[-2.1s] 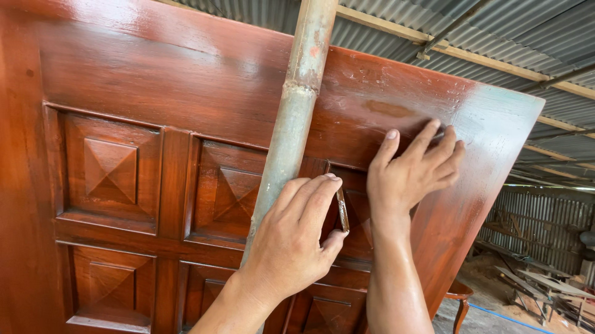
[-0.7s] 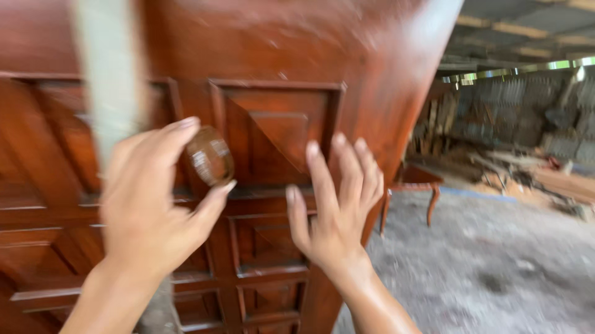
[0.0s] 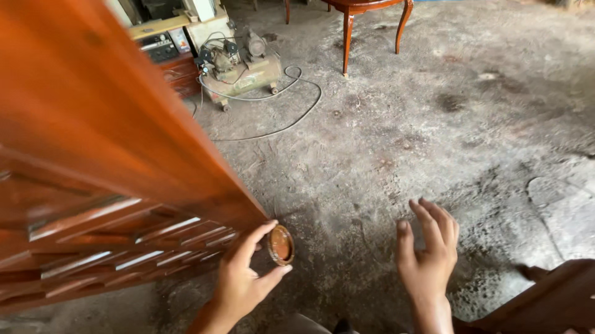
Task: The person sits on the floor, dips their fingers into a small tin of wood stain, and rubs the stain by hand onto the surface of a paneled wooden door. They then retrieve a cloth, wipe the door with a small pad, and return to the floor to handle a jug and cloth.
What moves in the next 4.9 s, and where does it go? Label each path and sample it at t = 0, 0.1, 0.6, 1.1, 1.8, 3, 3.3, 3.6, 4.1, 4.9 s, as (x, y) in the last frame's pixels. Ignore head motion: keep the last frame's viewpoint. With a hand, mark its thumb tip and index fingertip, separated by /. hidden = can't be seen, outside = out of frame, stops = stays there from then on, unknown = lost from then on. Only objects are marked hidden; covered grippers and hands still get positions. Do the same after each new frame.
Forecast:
round tin lid with brown stain: (281, 245) (300, 235) (326, 193) (329, 154) (281, 138) (171, 127) (139, 110) (130, 110) (146, 133) (148, 159)
left hand: (287, 265)/(271, 222) (303, 257)/(291, 214) (327, 219)/(319, 183) (331, 176)/(318, 151) (289, 146)/(273, 144) (180, 132)/(172, 140) (148, 114)/(138, 122) (140, 114)/(128, 119) (151, 132)/(144, 140) (156, 161)/(146, 164)
right hand: (404, 221)/(414, 203) (403, 226)/(412, 210) (390, 223)/(391, 212) (406, 152)/(378, 154) (341, 106)/(331, 114) (200, 81)/(197, 86) (173, 81)/(172, 85) (158, 103)/(158, 106) (150, 129)/(146, 129) (134, 131)/(128, 129)

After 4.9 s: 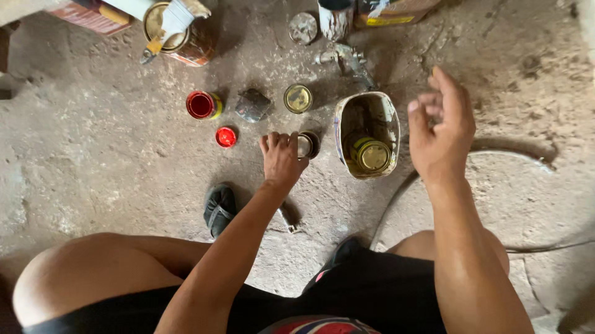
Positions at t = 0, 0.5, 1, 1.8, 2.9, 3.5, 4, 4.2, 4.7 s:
round tin lid with brown stain: (302, 146) (306, 145) (310, 144) (282, 120) (275, 157) stops
small yellow-green tin of dark stain: (309, 145) (309, 145) (314, 146) (292, 115) (276, 155) stops
round tin lid with red underside: (226, 136) (226, 136) (226, 136) (226, 136) (189, 118) (198, 104) (201, 98) stops
small closed green and yellow tin: (297, 98) (297, 98) (297, 98) (297, 98) (297, 98) (297, 98) (297, 98) (310, 98) (360, 97)
left hand: (306, 159)/(294, 130) (312, 159)/(297, 133) (316, 146)/(294, 119) (305, 125)/(260, 93) (202, 109)/(177, 115) (197, 91)/(172, 97) (206, 85)/(190, 79) (207, 88)/(178, 84) (212, 85)/(167, 67)
right hand: (413, 103)/(433, 72) (389, 98)/(407, 66) (402, 94)/(422, 62) (416, 82)/(433, 58) (366, 93)/(376, 64) (365, 100)/(374, 73) (292, 123)/(287, 89) (292, 99)/(277, 72) (359, 121)/(373, 53)

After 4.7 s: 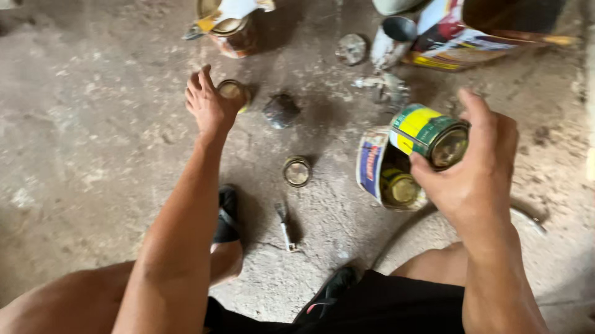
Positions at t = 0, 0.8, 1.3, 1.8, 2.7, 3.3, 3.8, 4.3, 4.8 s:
round tin lid with brown stain: (297, 173) hidden hidden (349, 138) (389, 128) (545, 118) outside outside hidden
small yellow-green tin of dark stain: (297, 171) hidden hidden (359, 133) (387, 131) (527, 130) outside outside outside
small yellow-green tin of red stain: (233, 96) (366, 119) outside stops
round tin lid with red underside: (231, 94) (367, 121) (402, 145) (402, 145) hidden hidden hidden hidden hidden
small closed green and yellow tin: (429, 136) (403, 150) hidden hidden hidden hidden hidden hidden hidden
cut-open white plastic container: (390, 172) (390, 172) (390, 172) (397, 164) (388, 150) (470, 174) outside outside outside
small yellow tin with gold lid: (402, 188) (402, 188) (402, 188) (402, 188) (402, 188) (481, 189) outside outside outside
small narrow paintbrush: (286, 227) (286, 227) (286, 227) (286, 227) (293, 211) hidden hidden (312, 118) (312, 118)
left hand: (246, 83)/(205, 54) (374, 147)/(383, 85) (335, 151)/(312, 118) (368, 164)/(357, 125) (299, 213)/(307, 207) (360, 136)/(364, 100) (359, 118)/(372, 80) (354, 122)/(358, 84) (356, 104)/(356, 56)
right hand: (417, 159)/(464, 99) (431, 148)/(468, 119) (428, 153)/(443, 141) (416, 174)/(430, 155) (404, 168)/(410, 182) (501, 206)/(486, 219) outside outside outside

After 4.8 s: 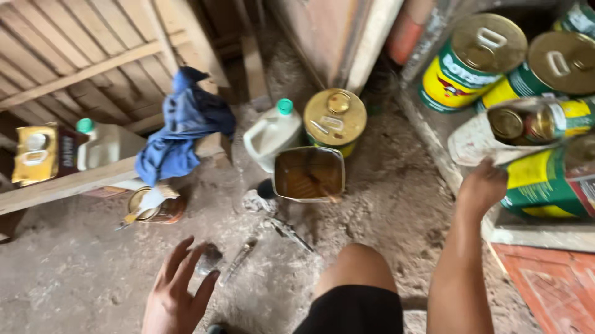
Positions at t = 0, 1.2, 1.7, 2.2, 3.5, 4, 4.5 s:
small dark blue cloth: hidden (333, 181) (268, 223) (267, 230) outside hidden hidden
left hand: (212, 274)/(199, 246) (272, 239)/(257, 210) (239, 244)/(239, 235) (255, 237)/(256, 231) outside unknown
right hand: (491, 150)/(485, 166) (362, 185)/(357, 172) (307, 226)/(301, 224) (288, 222)/(282, 225) outside unknown

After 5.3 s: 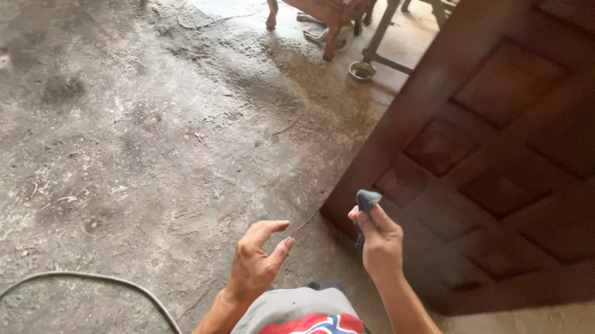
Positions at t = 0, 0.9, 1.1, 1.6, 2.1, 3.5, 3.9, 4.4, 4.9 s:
small dark blue cloth: (366, 206) (401, 6) outside outside outside hidden hidden hidden hidden
left hand: (289, 240)/(285, 223) (348, 5)/outside outside outside outside unknown
right hand: (360, 214)/(357, 202) (394, 11)/(395, 9) outside outside outside unknown

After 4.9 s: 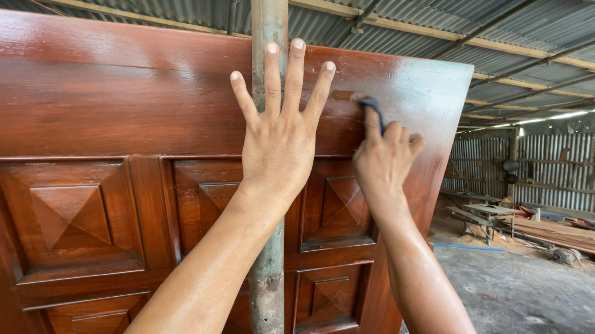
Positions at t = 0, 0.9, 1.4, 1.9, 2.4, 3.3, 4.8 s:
small dark blue cloth: (372, 109) (367, 104) (349, 99) (333, 99) (328, 117) (368, 109) (363, 230)
right hand: (376, 133)/(374, 105) (359, 130)/(365, 100) (345, 124)/(350, 96) (336, 128)/(337, 97) (332, 131)/(325, 107) (368, 140)/(362, 105) (367, 207)/(361, 207)

